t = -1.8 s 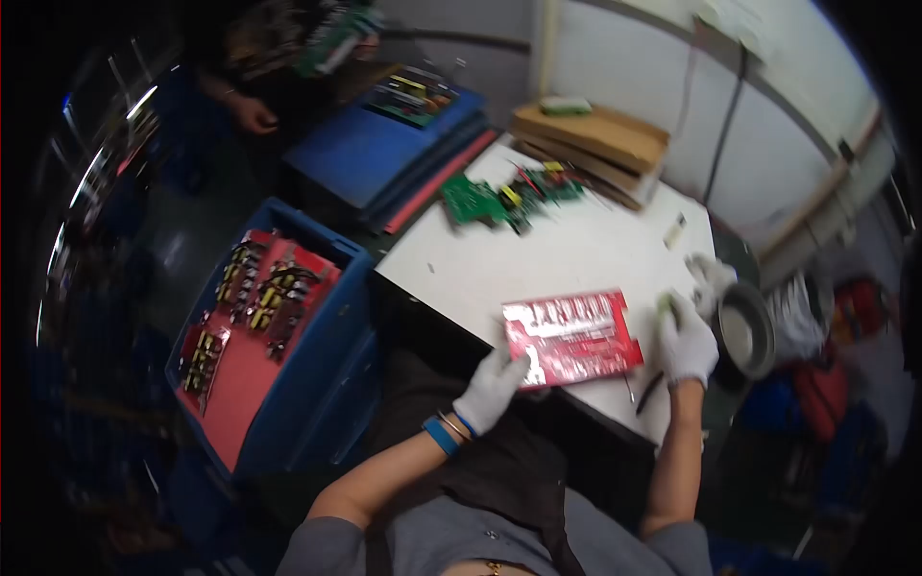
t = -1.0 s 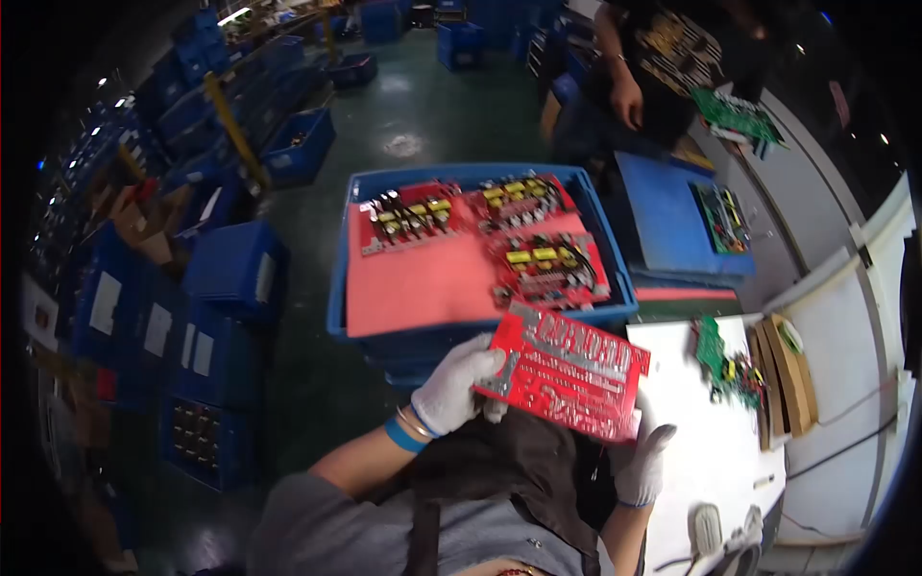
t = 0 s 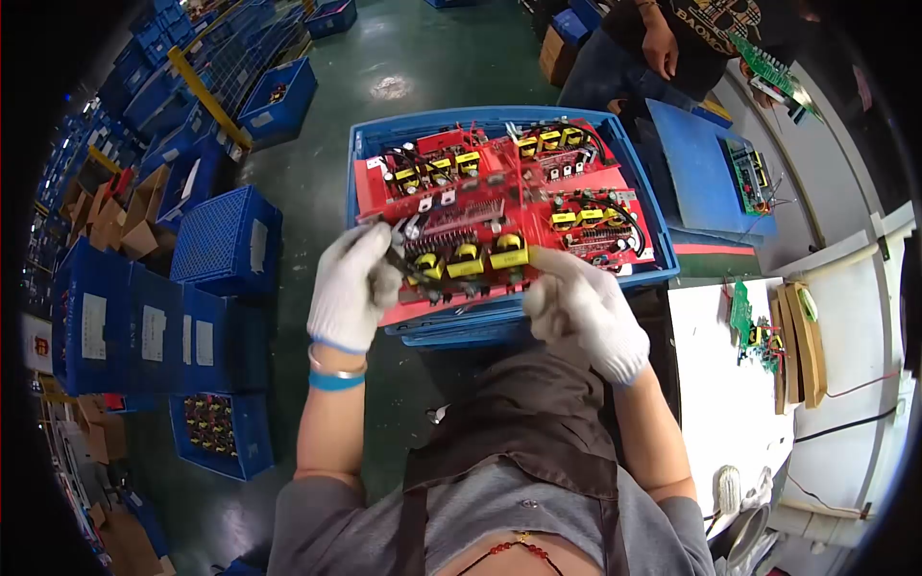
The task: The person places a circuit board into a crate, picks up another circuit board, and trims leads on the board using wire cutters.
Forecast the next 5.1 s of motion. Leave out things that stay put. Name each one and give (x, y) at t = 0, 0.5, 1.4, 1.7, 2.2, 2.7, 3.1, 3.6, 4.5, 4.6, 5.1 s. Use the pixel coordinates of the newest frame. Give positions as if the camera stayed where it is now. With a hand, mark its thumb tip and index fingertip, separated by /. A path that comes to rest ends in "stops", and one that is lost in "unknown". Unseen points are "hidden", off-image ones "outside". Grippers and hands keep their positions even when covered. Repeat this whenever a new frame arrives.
large green circuit board: (749, 176) (749, 176) (749, 176) (749, 176) (749, 176) (749, 176) (748, 186) (736, 178) (752, 180) (760, 194) (756, 328)
left hand: (378, 231)/(389, 242) (426, 277)/(409, 257) (740, 352)/(740, 340) (766, 281)/(760, 274) (730, 312)/(742, 276) (745, 318)/(763, 288) (762, 192)/(762, 191) (751, 183)/(753, 184) (785, 199)/(780, 192) (800, 214)/(790, 206) (821, 334)/(814, 346)
right hand: (563, 265)/(528, 257) (522, 316)/(521, 288) (667, 450)/(667, 434) (707, 456)/(706, 450) (700, 450)/(706, 446) (695, 446)/(702, 440) (671, 452)/(663, 452) (681, 452)/(693, 438) (696, 442)/(703, 438) (702, 440)/(706, 439) (710, 452)/(712, 451)

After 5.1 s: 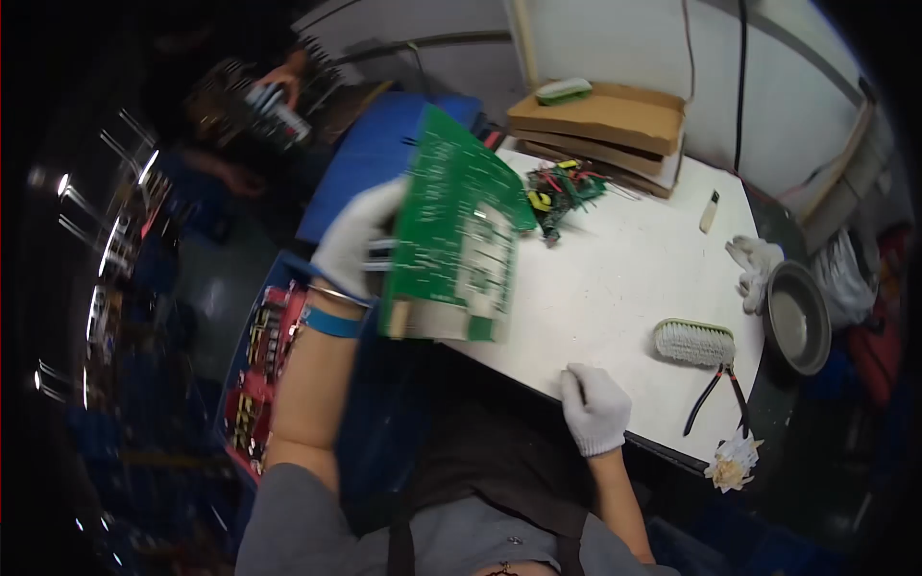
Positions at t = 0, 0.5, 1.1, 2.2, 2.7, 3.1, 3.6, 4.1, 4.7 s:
light green scrub brush: (693, 343) (693, 343) (691, 341) (686, 230) stops
large green circuit board: (454, 238) (559, 342) (538, 363) (508, 395) (512, 391) (513, 356) (511, 355) (510, 363) (502, 381)
red and black wire cutters: (720, 389) (720, 389) hidden (722, 381) (642, 476) (628, 466) (619, 447) (613, 450) (729, 487)
left hand: (409, 182)/(438, 190) (476, 336)/(510, 337) (478, 343)/(512, 344) (438, 386)/(478, 380) (448, 372)/(486, 365) (462, 360)/(484, 356) (448, 349)/(480, 348) (443, 352)/(466, 349) (455, 361)/(476, 357)
right hand: (567, 376)/(570, 372) (652, 455)/(640, 450) (684, 411)/(724, 372) (706, 418)/(735, 395) (626, 499)/(648, 478) (633, 491)/(645, 464) (634, 475)/(636, 448) (632, 474)/(625, 447) (714, 513)/(736, 493)

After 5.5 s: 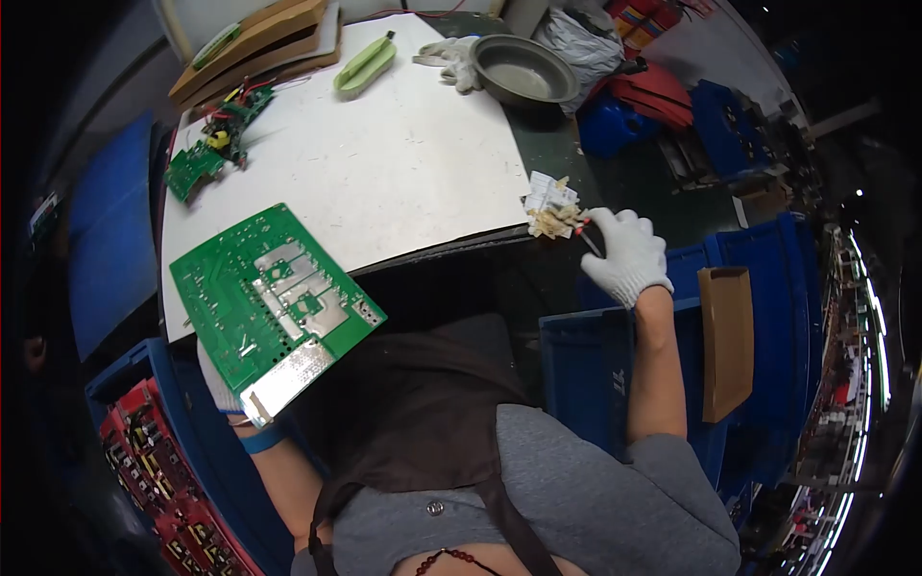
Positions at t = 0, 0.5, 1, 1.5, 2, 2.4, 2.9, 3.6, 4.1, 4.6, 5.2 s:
large green circuit board: (274, 307) (273, 308) (266, 309) (265, 302) (262, 302) (280, 305) (276, 307) (275, 307) (267, 308) (320, 299) (321, 305)
red and black wire cutters: (579, 226) (402, 294) (337, 355) (312, 396) (318, 361) (510, 227) (575, 247) (589, 231) (598, 237) (443, 257) (380, 265)
left hand: (211, 327)/(224, 300) (203, 309)/(228, 288) (192, 317)/(217, 289) (196, 315)/(220, 283) (194, 318)/(214, 288) (210, 323)/(231, 303) (209, 319)/(233, 290) (217, 328)/(227, 306) (212, 331)/(223, 303) (243, 319)/(259, 305) (251, 290)/(271, 279)
right hand: (592, 259)/(594, 223) (440, 311)/(407, 263) (387, 376)/(328, 333) (362, 376)/(300, 367) (370, 358)/(298, 339) (528, 258)/(522, 213) (582, 283)/(587, 250) (591, 261)/(599, 224) (594, 259)/(588, 244) (467, 293)/(453, 237) (429, 269)/(385, 236)

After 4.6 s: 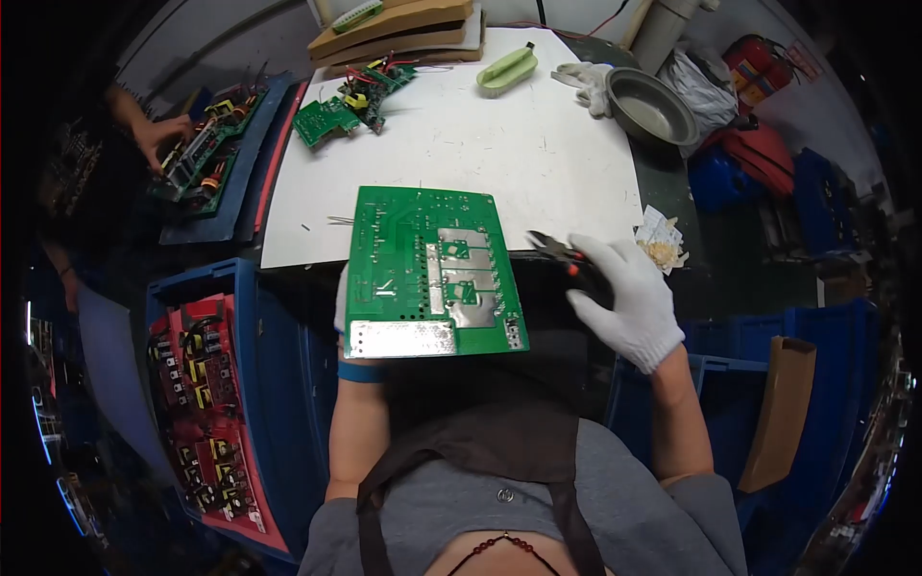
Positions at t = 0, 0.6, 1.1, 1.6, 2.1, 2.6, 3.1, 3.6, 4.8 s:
red and black wire cutters: (565, 259) (509, 250) (487, 242) (482, 248) (489, 253) (506, 245) (690, 260) (693, 266) (504, 300)
left hand: (349, 268)/(370, 259) (369, 243)/(394, 237) (367, 235)/(401, 228) (368, 234)/(402, 225) (366, 238)/(394, 231) (365, 241)/(391, 235) (382, 363)/(398, 363) (386, 252)/(405, 254) (364, 241)/(402, 232)
right hand: (577, 297)/(578, 243) (551, 266)/(523, 224) (538, 237)/(498, 213) (538, 246)/(495, 224) (533, 257)/(503, 229) (538, 267)/(513, 229) (691, 285)/(695, 249) (705, 296)/(700, 261) (561, 289)/(507, 274)

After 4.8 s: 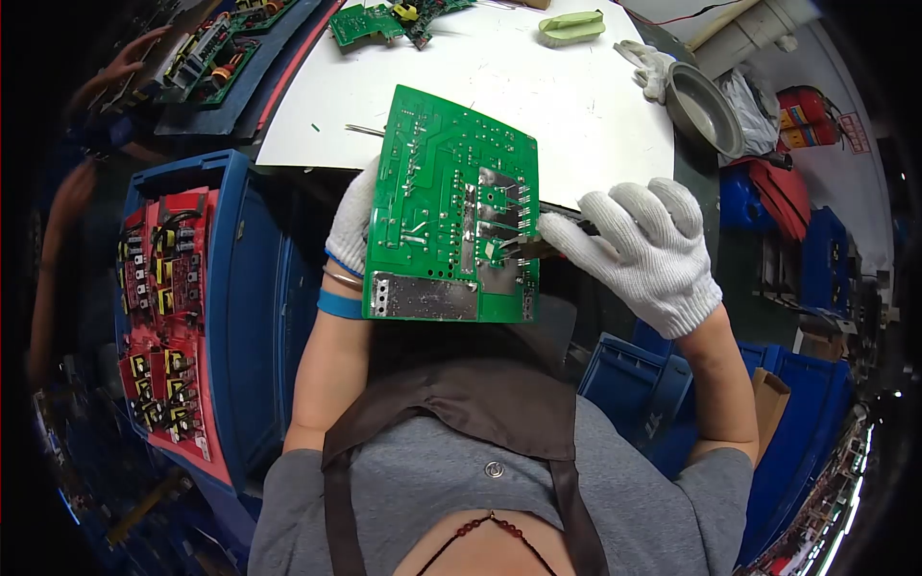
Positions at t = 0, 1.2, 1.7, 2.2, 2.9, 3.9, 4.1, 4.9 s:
large green circuit board: (455, 209) hidden hidden (463, 233) (462, 185) stops
red and black wire cutters: (536, 249) (526, 253) (527, 252) (571, 284) (568, 255) (555, 232) stops
right hand: (597, 255)/(550, 221) (586, 256)/(536, 227) (586, 263)/(546, 226) (581, 333)/(585, 265) (560, 315)/(579, 236) (556, 276)/(576, 221) stops

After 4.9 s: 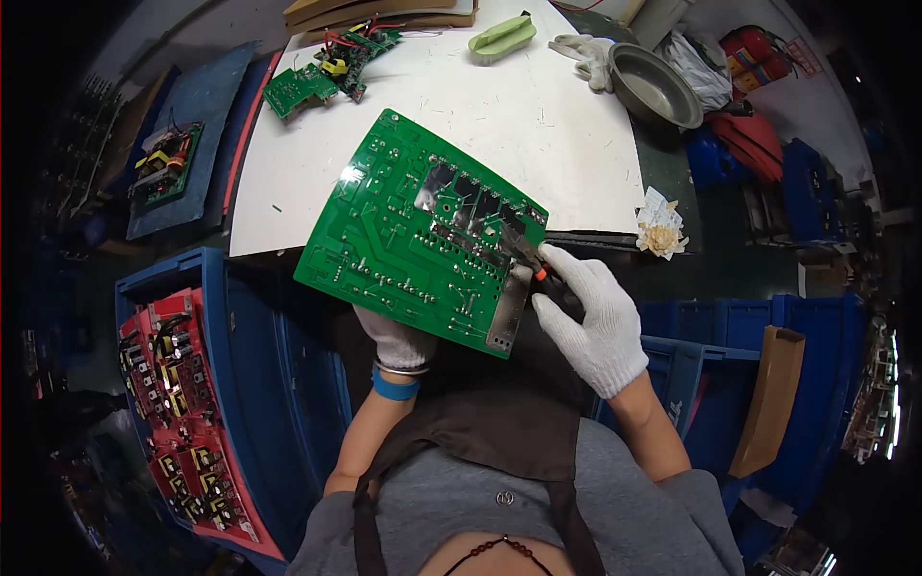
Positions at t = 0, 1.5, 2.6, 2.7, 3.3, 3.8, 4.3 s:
large green circuit board: (425, 233) (426, 226) (447, 204) (447, 202) (480, 186) (443, 231) (432, 247)
red and black wire cutters: (534, 265) (636, 270) (602, 239) (595, 242) (574, 230) (566, 251) (574, 279)
left hand: (351, 288)/(373, 253) (386, 270)/(363, 242) (340, 179)/(373, 165) (333, 186)/(362, 166) (450, 194)/(395, 127) (337, 214)/(385, 201) (344, 265)/(383, 248)
right hand: (537, 304)/(543, 253) (630, 304)/(644, 260) (585, 275)/(574, 257) (574, 276)/(564, 259) (542, 262)/(540, 255) (549, 290)/(536, 267) (583, 320)/(588, 269)

